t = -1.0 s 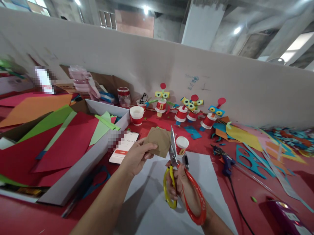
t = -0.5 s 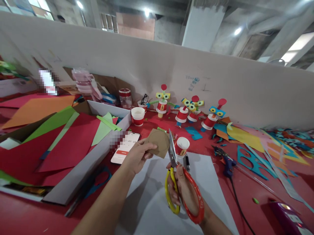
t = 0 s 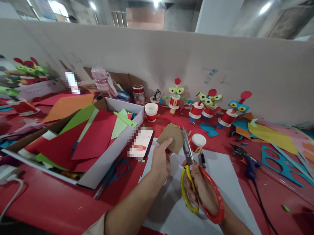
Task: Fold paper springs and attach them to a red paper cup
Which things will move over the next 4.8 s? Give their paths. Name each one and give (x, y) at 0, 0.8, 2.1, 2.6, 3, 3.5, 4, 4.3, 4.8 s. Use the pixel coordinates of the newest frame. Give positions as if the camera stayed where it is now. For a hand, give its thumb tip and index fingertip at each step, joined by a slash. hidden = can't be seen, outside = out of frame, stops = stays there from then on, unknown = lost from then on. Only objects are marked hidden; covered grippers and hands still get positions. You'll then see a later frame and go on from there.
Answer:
brown cardboard piece: (172, 138) (170, 141) (170, 141) (167, 141) (165, 142) (166, 145) (167, 146) (166, 146) (175, 139)
left hand: (174, 140)/(170, 137) (179, 142)/(176, 140) (178, 144)/(176, 139) (174, 144)/(174, 140) (171, 143)/(171, 137) (172, 143)/(172, 140) (174, 145)/(175, 142) (172, 145)/(173, 141) (169, 141)/(168, 140)
right hand: (194, 164)/(182, 167) (201, 162)/(183, 167) (200, 163)/(184, 169) (197, 163)/(182, 167) (193, 165)/(181, 168) (197, 165)/(182, 171) (196, 165)/(181, 170) (195, 164)/(181, 171) (200, 156)/(186, 165)

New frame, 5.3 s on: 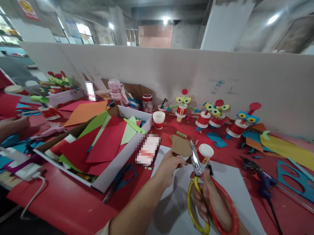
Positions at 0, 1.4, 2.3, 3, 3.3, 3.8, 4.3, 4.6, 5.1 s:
brown cardboard piece: (181, 147) (178, 151) (177, 151) (176, 152) (176, 153) (174, 151) (173, 150) (178, 151) (178, 151)
red and yellow scissors: (201, 181) (201, 185) (200, 186) (200, 185) (200, 186) (199, 185) (197, 187) (201, 185) (201, 185)
left hand: (186, 162)/(185, 156) (186, 155)/(182, 151) (183, 154)/(182, 151) (183, 158)/(183, 153) (183, 158)/(183, 152) (179, 156)/(178, 149) (184, 153)/(178, 148) (188, 156)/(181, 148) (187, 155)/(184, 149)
right hand: (206, 169)/(198, 198) (207, 174)/(189, 182) (203, 174)/(189, 179) (205, 173)/(190, 182) (205, 174)/(190, 182) (200, 174)/(188, 182) (202, 175)/(188, 185) (209, 174)/(193, 190) (207, 174)/(191, 184)

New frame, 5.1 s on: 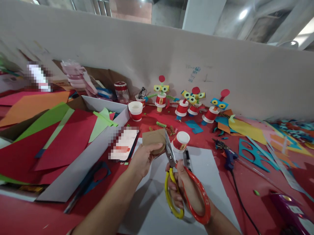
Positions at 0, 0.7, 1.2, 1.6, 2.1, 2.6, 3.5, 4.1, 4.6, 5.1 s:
left hand: (164, 145)/(161, 139) (158, 141)/(158, 138) (162, 147)/(162, 143) (160, 148)/(160, 144) (157, 149)/(158, 145) (160, 141)/(158, 140) (163, 146)/(161, 143) (158, 146)/(158, 142) (161, 141)/(158, 140) (164, 146)/(163, 141)
right hand: (182, 160)/(168, 171) (178, 161)/(166, 172) (183, 159)/(165, 170) (180, 160)/(166, 172) (175, 162)/(165, 175) (178, 160)/(164, 172) (182, 159)/(165, 174) (178, 161)/(165, 175) (178, 160)/(166, 174) (182, 159)/(165, 171)

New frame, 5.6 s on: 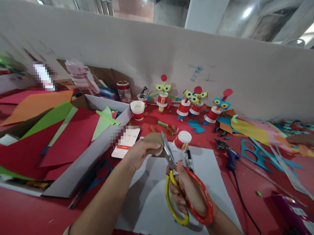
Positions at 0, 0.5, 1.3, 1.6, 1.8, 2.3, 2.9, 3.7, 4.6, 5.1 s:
brown cardboard piece: (154, 144) (154, 142) (158, 146) (157, 145) (156, 145) (153, 145) (156, 146) (150, 145) (153, 152) hidden
red and yellow scissors: (177, 173) (176, 173) (179, 170) (179, 172) (179, 172) (177, 173) (178, 171) (177, 173) (184, 165) (194, 162)
right hand: (180, 160)/(165, 173) (181, 158)/(165, 173) (189, 155)/(166, 169) (188, 157)/(166, 171) (186, 157)/(166, 171) (182, 159)/(165, 174) (186, 159)/(168, 171) (180, 164)/(167, 173) (192, 150)/(175, 167) (204, 147)/(184, 161)

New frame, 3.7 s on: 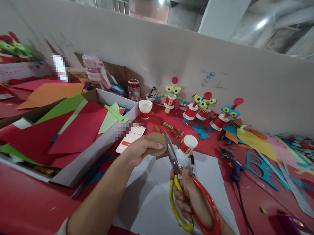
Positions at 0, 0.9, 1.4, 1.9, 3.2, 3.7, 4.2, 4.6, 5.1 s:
brown cardboard piece: (156, 145) (160, 155) hidden hidden (157, 150) (155, 150) (156, 150) (156, 150) (155, 143)
red and yellow scissors: (181, 178) (190, 171) (201, 169) (189, 173) (179, 176) stops
left hand: (163, 146)/(162, 141) (165, 152)/(166, 147) unknown
right hand: (185, 168)/(170, 176) (199, 155)/(180, 171) (212, 154)/(191, 166) (197, 158)/(176, 166) (192, 175)/(169, 173) (187, 172)/(168, 173) (188, 169)/(169, 177) (185, 168)/(169, 177) (190, 164)/(167, 175)

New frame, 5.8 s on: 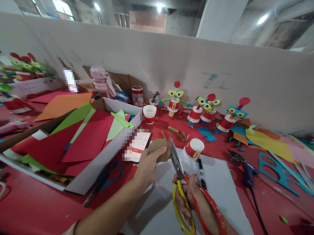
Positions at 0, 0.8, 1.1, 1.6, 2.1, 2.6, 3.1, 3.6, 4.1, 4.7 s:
brown cardboard piece: (160, 150) (161, 150) (161, 151) (161, 150) (181, 182) stops
red and yellow scissors: (184, 184) (185, 184) (185, 184) (186, 185) (223, 168) (222, 174) (216, 167) (218, 170) stops
red paper cup: (194, 149) (194, 149) (194, 149) (194, 149) (194, 149) (194, 149) (194, 149) (194, 149) (189, 150) (167, 148)
left hand: (168, 147)/(165, 146) (168, 148)/(166, 148) (167, 148)/(162, 147) (167, 148)/(161, 146) (170, 160)/(167, 155) (173, 185)/(184, 168) (173, 166)/(176, 161) (179, 171)/(178, 157) (167, 160)/(174, 148) (171, 155)/(172, 138)
right hand: (194, 174)/(173, 180) (192, 176)/(175, 181) (193, 176)/(175, 182) (187, 175)/(173, 184) (233, 155)/(211, 161) (217, 170)/(222, 174) (218, 169)/(216, 167) (205, 162)/(208, 148) (193, 156)/(191, 148) (237, 162)/(232, 157)

